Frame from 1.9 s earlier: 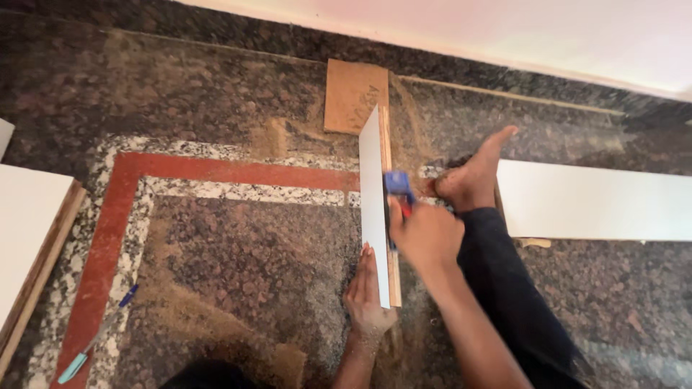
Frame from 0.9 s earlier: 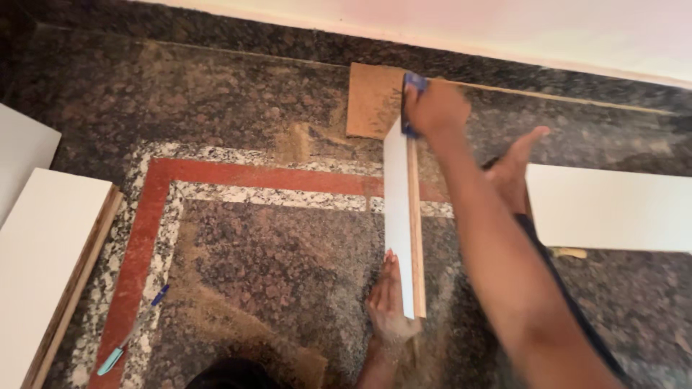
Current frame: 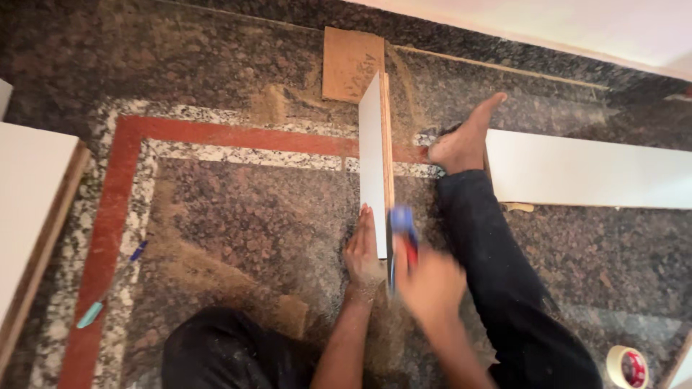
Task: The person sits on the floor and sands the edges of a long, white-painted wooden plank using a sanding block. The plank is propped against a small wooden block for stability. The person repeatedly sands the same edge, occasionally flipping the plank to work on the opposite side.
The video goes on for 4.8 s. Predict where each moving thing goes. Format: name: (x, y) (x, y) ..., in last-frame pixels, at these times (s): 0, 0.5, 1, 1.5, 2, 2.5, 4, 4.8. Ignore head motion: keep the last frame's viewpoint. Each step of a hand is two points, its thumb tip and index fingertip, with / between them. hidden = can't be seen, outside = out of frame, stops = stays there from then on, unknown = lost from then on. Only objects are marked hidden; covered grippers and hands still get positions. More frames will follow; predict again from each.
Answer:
blue and red hand plane: (403, 246) (399, 168) (389, 127) (403, 208) (427, 329) (438, 347) (400, 379) (464, 363)
short white laminated plank: (376, 168) (376, 165) (376, 167) (378, 162) (382, 167) (378, 163) (376, 165) (390, 177)
left hand: (387, 234)/(366, 207) (386, 237)/(368, 208) (385, 239)/(367, 208) (387, 235)/(368, 206) (383, 242)/(367, 208) (379, 233)/(360, 230) (382, 253)/(357, 217) (372, 273)/(355, 241)
right hand: (395, 238)/(415, 257) (391, 163)/(412, 185) (385, 118)/(402, 135) (397, 205)/(415, 226) (448, 310)/(431, 326) (467, 352)/(432, 344) outside/(402, 370) (489, 373)/(464, 368)

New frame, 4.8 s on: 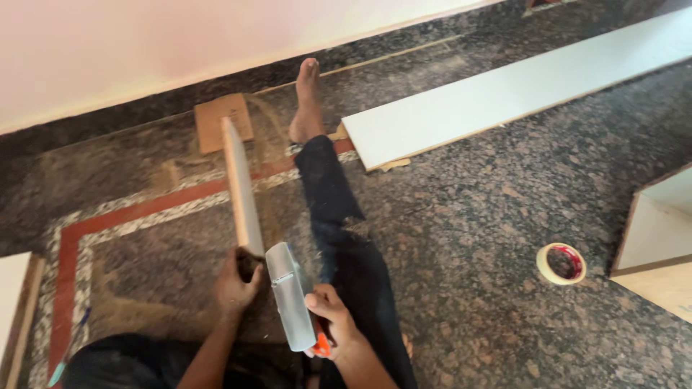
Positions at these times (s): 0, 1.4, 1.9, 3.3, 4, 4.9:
blue and red hand plane: (293, 299) (291, 290) (289, 290) (220, 246) (224, 264) (206, 179)
short white laminated plank: (242, 188) (213, 192) (210, 188) (204, 189) (214, 185) (208, 191)
left hand: (260, 267)/(238, 248) (245, 253)/(214, 231) (237, 239)/(212, 223) (229, 240)/(214, 227) (235, 236)/(222, 226) (235, 235)/(219, 227)
right hand: (313, 299)/(304, 306) (306, 279)/(285, 286) (295, 282)/(286, 302) (206, 247)/(236, 251) (209, 265)/(239, 269) (197, 185)/(222, 189)

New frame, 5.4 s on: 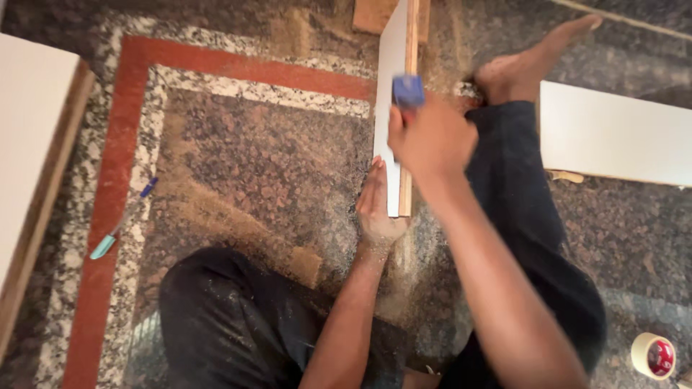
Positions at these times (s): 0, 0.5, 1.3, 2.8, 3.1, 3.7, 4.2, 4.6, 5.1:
blue and red hand plane: (407, 106) (401, 170) (402, 115) (409, 231) (413, 105) (404, 113) (407, 129) (411, 238) (417, 211)
right hand: (394, 120)/(420, 140) (388, 173)/(414, 197) (389, 121)/(415, 134) (394, 227)/(420, 249) (400, 114)/(429, 116) (390, 123)/(417, 142) (393, 139)/(423, 160) (397, 235)/(423, 256) (401, 209)/(430, 232)

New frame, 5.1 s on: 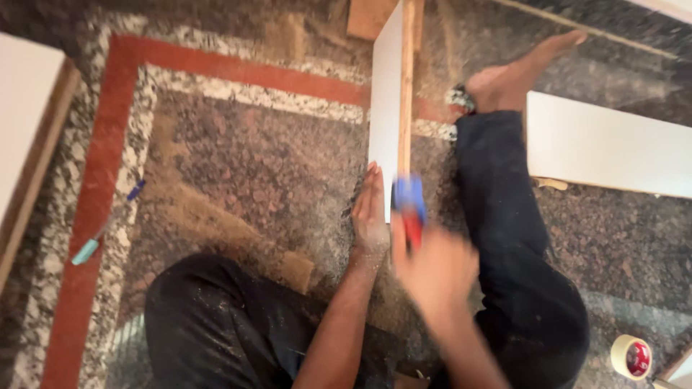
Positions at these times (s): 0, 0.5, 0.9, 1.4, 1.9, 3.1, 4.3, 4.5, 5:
blue and red hand plane: (409, 216) (405, 127) (395, 166) (401, 210) (401, 245) (401, 229) (418, 136) (417, 221) (406, 212)
right hand: (394, 214)/(421, 237) (390, 134)/(418, 154) (381, 172)/(407, 193) (387, 206)/(417, 228) (387, 241)/(416, 261) (381, 229)/(414, 242) (409, 135)/(433, 158) (409, 223)/(432, 242) (394, 209)/(422, 231)

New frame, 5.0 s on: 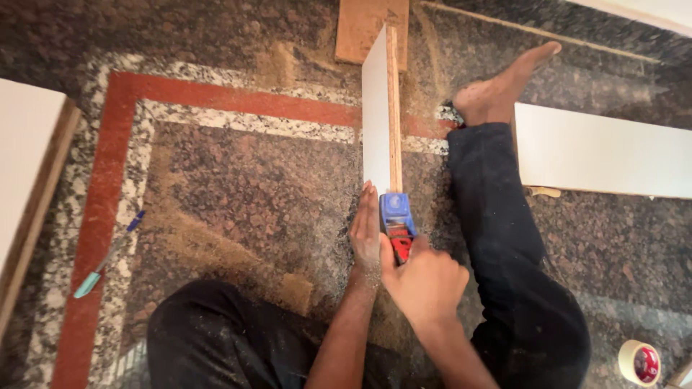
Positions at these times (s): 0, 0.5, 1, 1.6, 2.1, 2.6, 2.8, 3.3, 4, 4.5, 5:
blue and red hand plane: (397, 232) (378, 55) (395, 155) (389, 183) (391, 91) (382, 25) (397, 98) (388, 23) (380, 28) (387, 95) (397, 184)
short white laminated plank: (382, 132) (376, 146) (373, 136) (376, 130) (379, 144) (380, 140) (380, 143) (381, 137) (381, 142) (376, 142) (378, 128)
left hand: (385, 209)/(371, 188) (390, 214)/(366, 185) (388, 217)/(371, 191) (394, 214)/(375, 188) (391, 222)/(371, 188) (392, 216)/(370, 186) (393, 218)/(372, 189) (392, 212)/(371, 183) (397, 214)/(372, 185) (392, 210)/(371, 184) (400, 211)/(382, 190)
right hand: (385, 230)/(414, 250) (364, 67)/(389, 76) (383, 153)/(411, 170) (383, 183)/(408, 199) (382, 82)/(409, 93) (373, 31)/(396, 44) (385, 93)/(410, 99) (380, 25)/(401, 44) (372, 33)/(392, 42) (382, 91)/(403, 108) (386, 179)/(413, 196)

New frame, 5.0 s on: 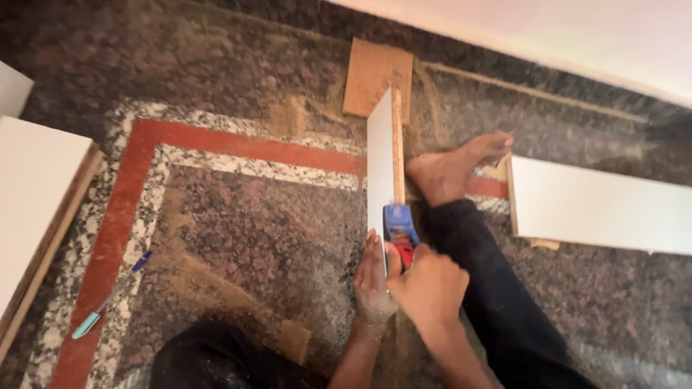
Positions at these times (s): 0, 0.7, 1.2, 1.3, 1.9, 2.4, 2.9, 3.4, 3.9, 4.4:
blue and red hand plane: (401, 240) (403, 242) (401, 122) (406, 189) (401, 133) (387, 78) (399, 187) (410, 189) (401, 103) (399, 97)
short white laminated plank: (384, 184) (386, 188) (390, 195) (386, 192) (387, 197) (388, 191) (383, 189) (389, 192) stops
right hand: (391, 235)/(416, 252) (394, 236)/(419, 252) (393, 120)/(416, 133) (399, 189)/(422, 205) (397, 130)/(418, 141) (380, 87)/(399, 98) (394, 185)/(418, 195) (402, 182)/(426, 197) (395, 103)/(413, 113) (394, 98)/(416, 113)

